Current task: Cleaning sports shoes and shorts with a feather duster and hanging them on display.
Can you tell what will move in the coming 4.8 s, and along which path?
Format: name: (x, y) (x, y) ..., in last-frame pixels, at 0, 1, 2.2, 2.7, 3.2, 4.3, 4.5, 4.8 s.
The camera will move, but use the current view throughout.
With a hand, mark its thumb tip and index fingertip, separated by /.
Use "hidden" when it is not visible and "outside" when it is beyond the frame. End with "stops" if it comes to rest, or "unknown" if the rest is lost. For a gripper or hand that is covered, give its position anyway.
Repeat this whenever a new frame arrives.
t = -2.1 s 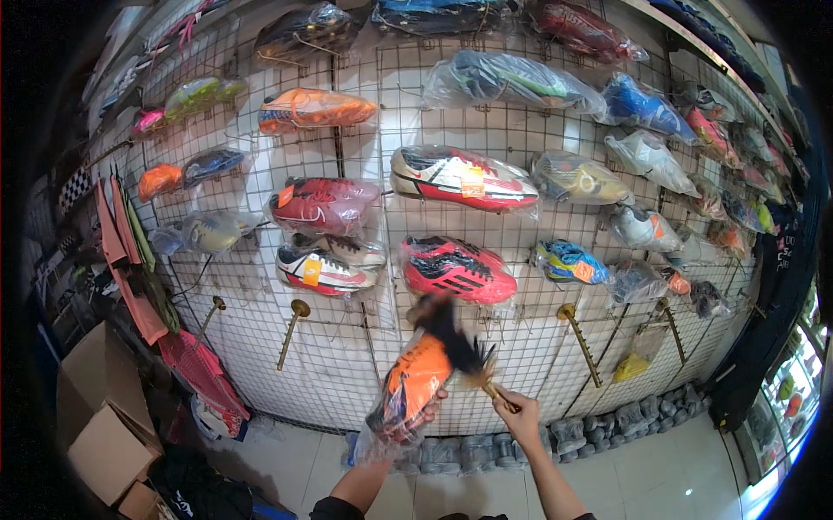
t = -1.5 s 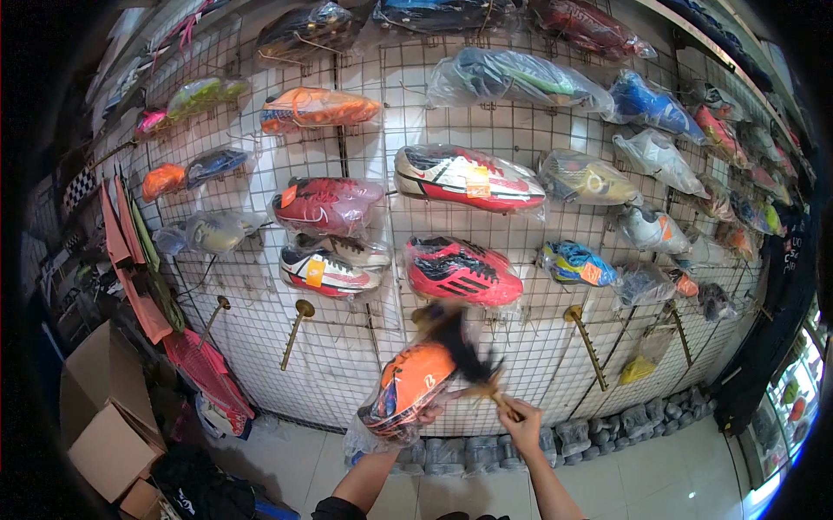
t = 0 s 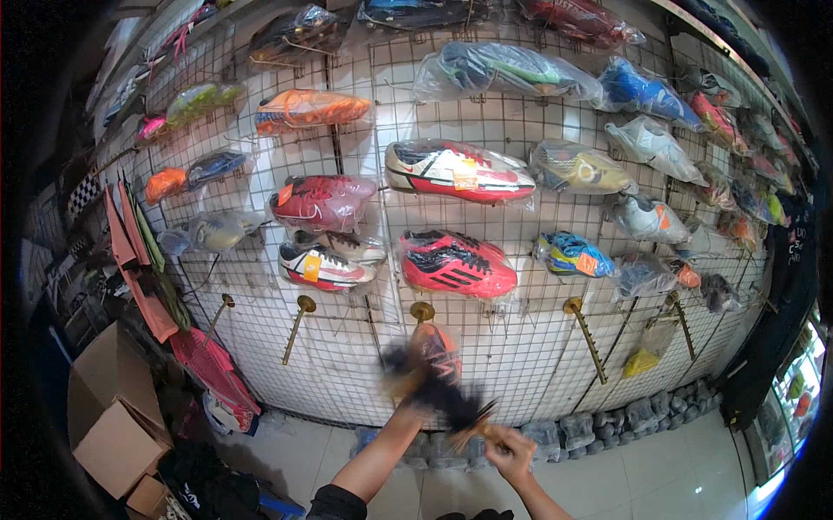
orange soccer shoe in clear plastic bag: (436, 360) (439, 363) (502, 376) (496, 348) (483, 354) (478, 364) (482, 364) (509, 343)
black feather duster: (449, 402) (453, 400) (583, 337) (589, 296) (554, 324) (527, 344) (516, 350) (496, 398)
left hand: (423, 345)/(444, 337) (429, 350)/(437, 349) (421, 356)/(459, 365) (443, 357)/(465, 363) (436, 367)/(458, 376) (429, 367)/(452, 379) (433, 366)/(455, 374) (440, 364)/(464, 373)
right hand: (487, 439)/(492, 426) (490, 440)/(496, 429) (544, 356)/(554, 348) (561, 350)/(565, 344) (548, 386)/(553, 381) (540, 402)/(545, 392) (536, 403)/(540, 393) (547, 417)/(548, 407)

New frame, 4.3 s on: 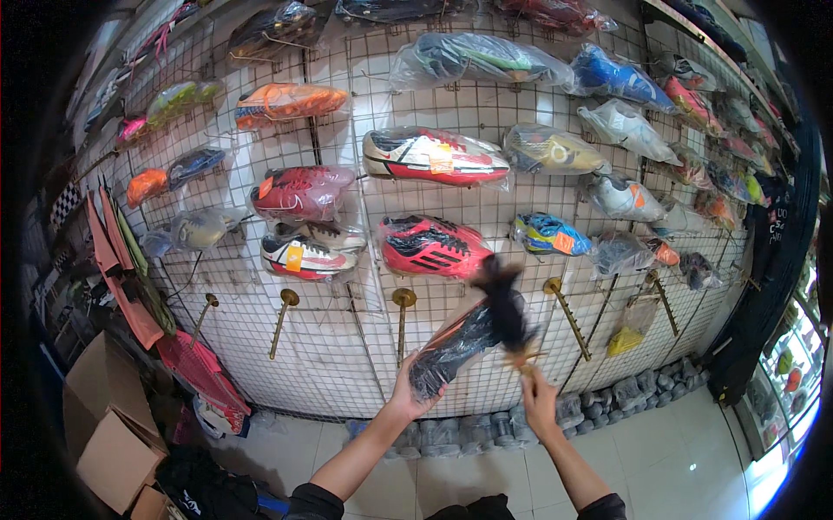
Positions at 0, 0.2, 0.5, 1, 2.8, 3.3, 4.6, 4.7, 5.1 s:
orange soccer shoe in clear plastic bag: (462, 344) (466, 344) (491, 323) (554, 324) (591, 353) (582, 368) (489, 352) (485, 354) (480, 344)
black feather duster: (509, 322) (500, 329) (486, 377) (558, 370) (602, 405) (572, 441) (510, 293) (500, 296) (480, 304)
left hand: (414, 351)/(437, 362) (418, 350)/(440, 357) (424, 347)/(449, 355) (504, 348)/(525, 359) (538, 382)/(556, 388) (533, 396)/(544, 389) (438, 346)/(453, 355) (435, 344)/(450, 353) (430, 338)/(445, 345)
right hand: (525, 379)/(530, 369) (522, 380)/(525, 370) (534, 394)/(534, 384) (582, 401)/(583, 390) (623, 418)/(625, 407) (601, 439)/(602, 428) (524, 309)/(525, 300) (513, 308)/(515, 298) (507, 308)/(509, 301)

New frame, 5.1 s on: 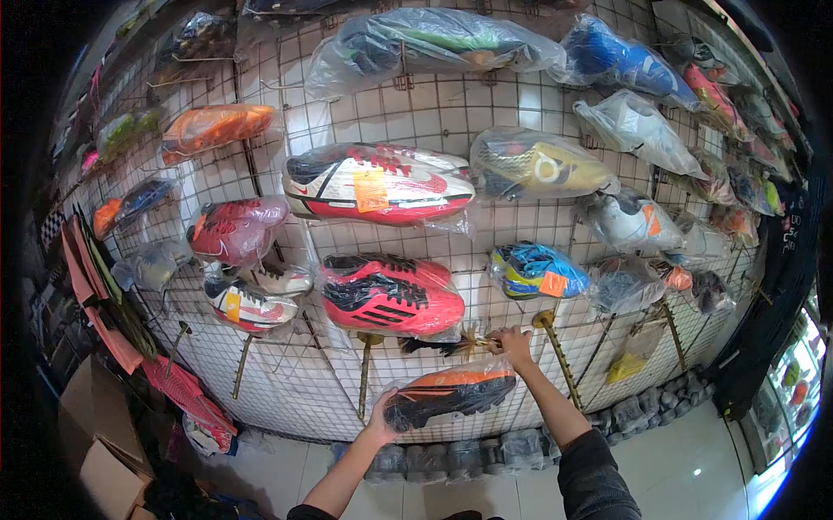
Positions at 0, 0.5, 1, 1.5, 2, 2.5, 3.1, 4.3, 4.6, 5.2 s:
orange soccer shoe in clear plastic bag: (450, 395) (491, 391) (609, 408) (680, 371) (696, 309) (683, 288) (675, 295) stops
left hand: (392, 388)/(410, 396) (431, 388)/(448, 392) (554, 404)/(555, 403) (643, 382)/(631, 366) (673, 321)/(661, 306) (660, 305)/(646, 295) (644, 315)/(630, 316) (627, 387)/(602, 382) (588, 466)/(575, 461) outside
right hand: (487, 346)/(489, 338) (568, 351)/(547, 362) (649, 397)/(642, 386) (702, 377)/(704, 363) (718, 315)/(716, 306) (695, 294)/(695, 284) (685, 301)/(685, 289) (659, 385)/(672, 360) (609, 463)/(601, 455) (581, 477)/(583, 480)

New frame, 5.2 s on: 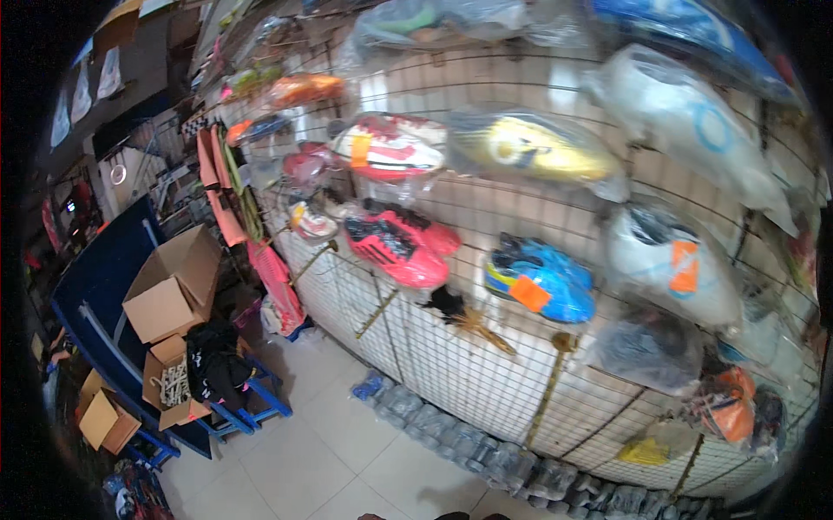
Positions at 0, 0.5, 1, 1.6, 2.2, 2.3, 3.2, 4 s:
white plastic clip hanger: hidden hidden hidden hidden hidden hidden (194, 378) (188, 333)
left hand: (395, 516)/(392, 512) (351, 508)/(352, 509) (319, 479)/(324, 483) (263, 470)/(270, 477) (215, 426)/(216, 427) (206, 420)/(206, 421) (198, 397)/(188, 397) (171, 344)/(178, 346)
right hand: outside (445, 466)/(450, 467) (411, 421)/(415, 421) (319, 403)/(322, 403) (238, 359)/(244, 365) (217, 353)/(225, 359) (204, 368)/(204, 362) (199, 321)/(199, 322)

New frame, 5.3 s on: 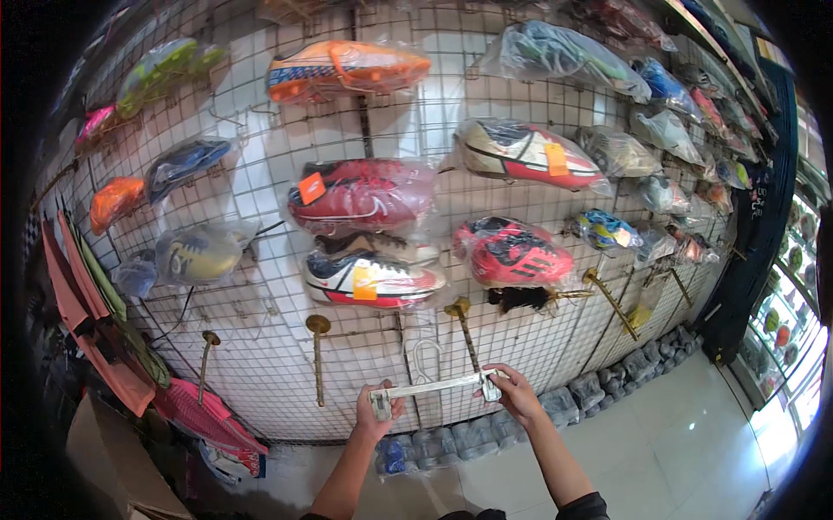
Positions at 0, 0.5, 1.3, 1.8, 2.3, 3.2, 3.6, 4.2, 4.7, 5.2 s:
black feather duster: (536, 298) (536, 298) (528, 303) (506, 350) (486, 413) (506, 400) (515, 388) (504, 404) (539, 352) (544, 370)
white plastic clip hanger: (435, 386) (498, 355) (476, 368) (440, 366) (474, 361) (502, 345) (496, 344) (505, 351) (501, 361) (490, 353)
left hand: (376, 385)/(386, 389) (443, 367)/(454, 371) (425, 386)/(434, 391) (411, 398)/(421, 400) (429, 398)/(438, 408) (459, 363)/(466, 377) (447, 368)/(459, 365) (452, 371)/(462, 358) (458, 372)/(469, 378) (448, 368)/(458, 374)
right hand: (494, 376)/(484, 370) (564, 326)/(557, 324) (569, 310)/(569, 307) (551, 394)/(546, 380) (544, 418)/(538, 406) (554, 432)/(548, 419) (559, 426)/(556, 413) (557, 423)/(553, 410) (560, 406)/(560, 394) (576, 412)/(575, 402)

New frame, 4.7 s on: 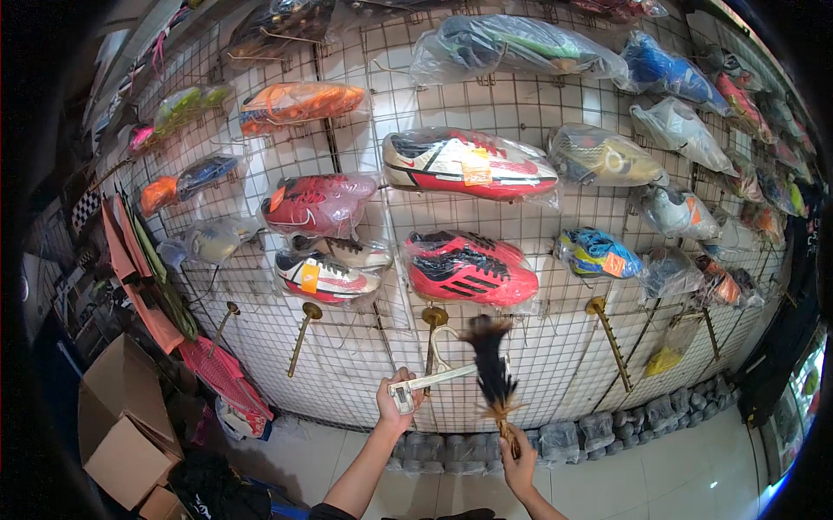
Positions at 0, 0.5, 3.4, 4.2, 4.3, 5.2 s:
black feather duster: (493, 380) (499, 401) (455, 411) (584, 343) (590, 338) (493, 400)
white plastic clip hanger: (441, 377) (435, 367) (465, 371) (483, 392) (496, 385) (471, 355)
left hand: (394, 376)/(402, 385) (388, 370)/(396, 378) (398, 376)/(411, 378) (412, 374)/(421, 376) (418, 380)/(425, 381) (433, 379)/(451, 375)
right hand: (499, 443)/(505, 430) (520, 455)/(525, 444) (497, 450)/(496, 439) (535, 414)/(555, 401) (540, 410)/(560, 400) (520, 452)/(522, 442)

